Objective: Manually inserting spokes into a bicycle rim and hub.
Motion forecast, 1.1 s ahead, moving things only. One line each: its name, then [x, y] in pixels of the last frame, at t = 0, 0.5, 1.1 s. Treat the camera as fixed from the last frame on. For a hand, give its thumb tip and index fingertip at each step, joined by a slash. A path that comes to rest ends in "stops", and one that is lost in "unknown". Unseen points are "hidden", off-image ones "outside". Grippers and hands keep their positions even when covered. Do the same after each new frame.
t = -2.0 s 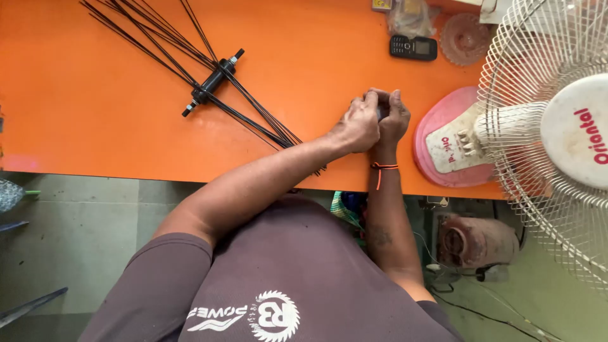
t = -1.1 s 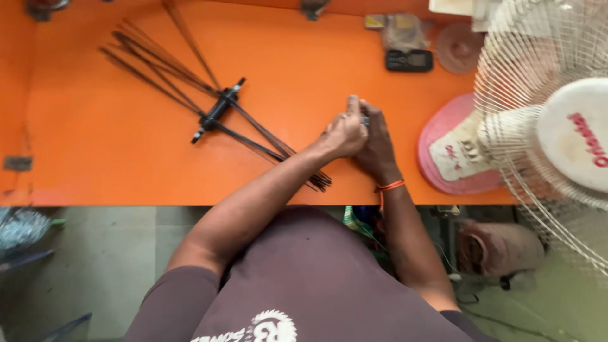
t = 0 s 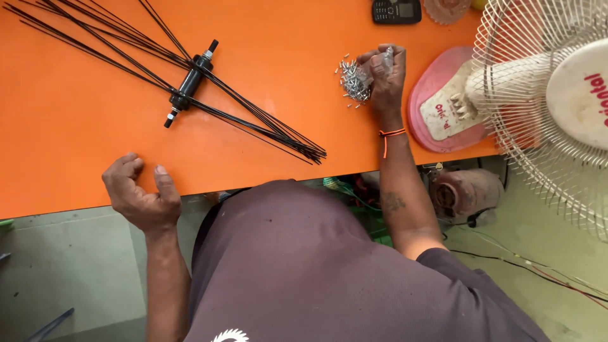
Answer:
small clear plastic bag: [377, 66] [397, 61] [375, 42]
left hand: [158, 168]/[142, 165] [158, 169]/[140, 166] [156, 141]/[152, 145]
right hand: [374, 58]/[380, 50] [424, 48]/[406, 39] [381, 32]/[382, 23]

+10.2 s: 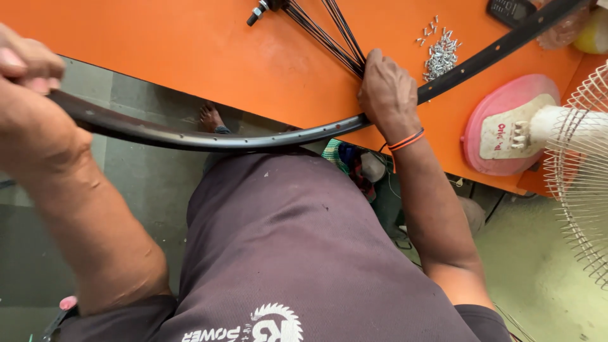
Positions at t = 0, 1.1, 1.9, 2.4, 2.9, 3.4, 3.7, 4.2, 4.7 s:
black bicycle hub with spokes: [279, 3] outside outside [295, 2] [276, 24] outside outside outside outside
black bicycle rim: [275, 140] outside outside outside outside outside outside outside outside
left hand: [16, 53]/[33, 76] [96, 95]/[111, 108] [133, 107]/[141, 115] [187, 84]/[200, 67] outside outside outside outside outside
right hand: [371, 79]/[378, 73] [367, 74]/[355, 27] [344, 99]/[333, 57] [364, 117]/[363, 76] [352, 152]/[351, 114] [313, 117]/[314, 77] [303, 129]/[305, 80] [296, 29]/[286, 38] [287, 51]/[291, 44]

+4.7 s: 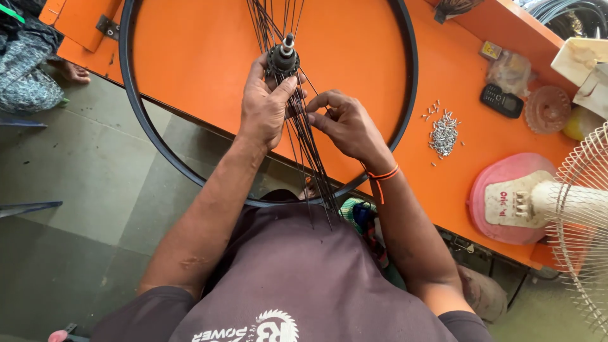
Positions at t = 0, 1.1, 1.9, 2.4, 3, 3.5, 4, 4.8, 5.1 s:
black bicycle hub with spokes: [283, 61] [284, 58] [277, 56] [273, 49] [281, 47] [290, 49] [282, 53] [292, 54] [283, 75]
black bicycle rim: [269, 62] [269, 62] [269, 62] [269, 62] [269, 62] [269, 62] [269, 62] [264, 73] [272, 101]
left hand: [292, 78]/[281, 55] [288, 79]/[280, 52] [283, 86]/[272, 52] [276, 91]/[262, 48] [322, 103]/[330, 88] [342, 111]/[336, 98] [342, 117]/[337, 111] [346, 112]/[339, 103] [343, 109]/[336, 104]
right hand: [309, 115]/[313, 111] [349, 103]/[329, 78] [326, 134]/[323, 131] [326, 118]/[322, 105] [329, 117]/[326, 99] [332, 133]/[331, 114] [344, 147]/[358, 110] [366, 168]/[377, 180] [381, 169]/[386, 168]

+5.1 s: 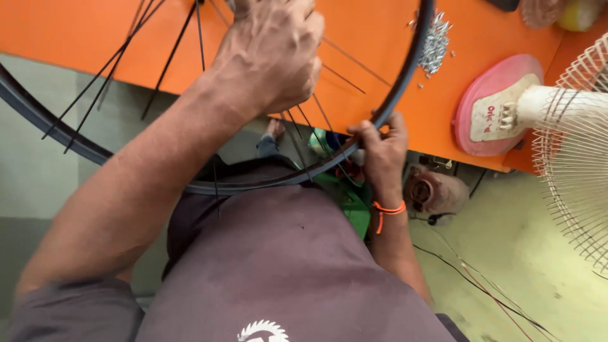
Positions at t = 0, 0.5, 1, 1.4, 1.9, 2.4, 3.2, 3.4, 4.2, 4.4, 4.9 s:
black bicycle hub with spokes: [204, 2] [188, 74] [183, 85] [184, 68] [206, 55] [207, 71] [203, 80] [227, 62] [227, 59] stops
black bicycle rim: [204, 38] [240, 89] [248, 97] [253, 88] [250, 86] [252, 96] [257, 94] [255, 90] [251, 87] stops
left hand: [305, 51]/[295, 41] [285, 59]/[284, 57] [283, 60]/[281, 60] [284, 59]/[282, 59] [302, 70]/[284, 67] [300, 67]/[286, 72] [325, 59]/[295, 61] [326, 72]/[293, 70] [300, 63]/[290, 73] stops
right hand: [360, 121]/[365, 117] [407, 113]/[394, 91] [398, 114]/[398, 90] [388, 109]/[406, 82] [443, 105]/[405, 75] [443, 112]/[387, 84] [438, 104]/[395, 78] [437, 102]/[392, 79] [441, 94]/[393, 71] stops

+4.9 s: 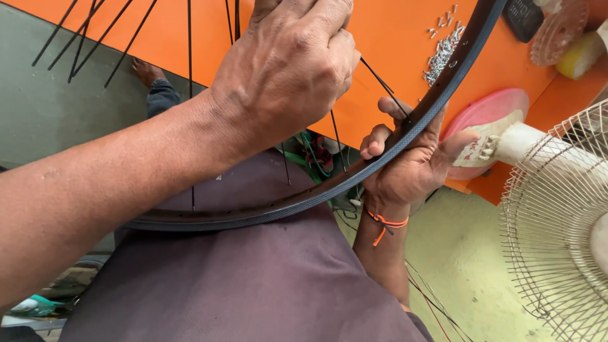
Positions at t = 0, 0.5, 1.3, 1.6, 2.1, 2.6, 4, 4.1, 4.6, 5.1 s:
black bicycle hub with spokes: [234, 11] outside outside outside outside stops
black bicycle rim: [252, 57] [240, 34] outside outside outside outside outside outside outside outside
left hand: [336, 57]/[317, 65] [358, 85]/[330, 66] [345, 168]/[386, 115] [347, 169]/[385, 119] [350, 173]/[383, 127] [351, 170]/[389, 114] stops
right hand: [474, 143]/[431, 96] [484, 134]/[443, 78] [468, 84]/[507, 66] [509, 53]/[546, 25] [455, 96]/[461, 88] [470, 107]/[471, 106] [410, 123]/[405, 122] [410, 122]/[405, 120] [404, 119]/[401, 117] [403, 118]/[402, 115]

